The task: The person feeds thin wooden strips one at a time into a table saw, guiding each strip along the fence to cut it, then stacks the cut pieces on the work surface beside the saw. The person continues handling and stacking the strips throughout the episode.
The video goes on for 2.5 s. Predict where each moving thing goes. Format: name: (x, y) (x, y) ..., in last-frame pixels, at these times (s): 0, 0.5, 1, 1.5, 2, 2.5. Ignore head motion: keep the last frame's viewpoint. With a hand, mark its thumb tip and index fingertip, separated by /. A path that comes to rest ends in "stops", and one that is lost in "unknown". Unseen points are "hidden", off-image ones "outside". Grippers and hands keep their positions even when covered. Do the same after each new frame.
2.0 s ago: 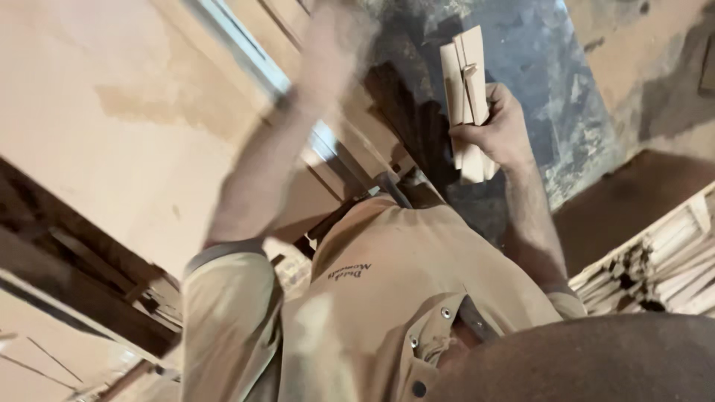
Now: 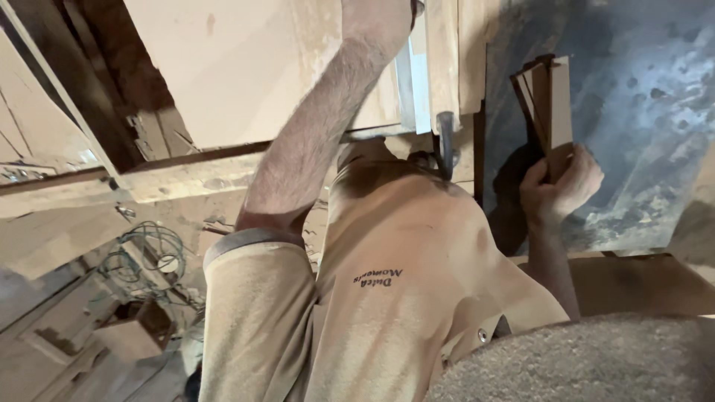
bundle of thin wooden strips: (550, 121) (546, 131) (565, 114) (576, 84) (571, 95) (556, 107)
thin wooden strip: hidden hidden hidden (433, 66) (405, 24) (412, 15)
right hand: (549, 161)/(579, 144) (545, 167)/(579, 155) (529, 156)/(539, 135) (540, 139)/(565, 116) (547, 139)/(575, 124) (543, 156)/(562, 140)

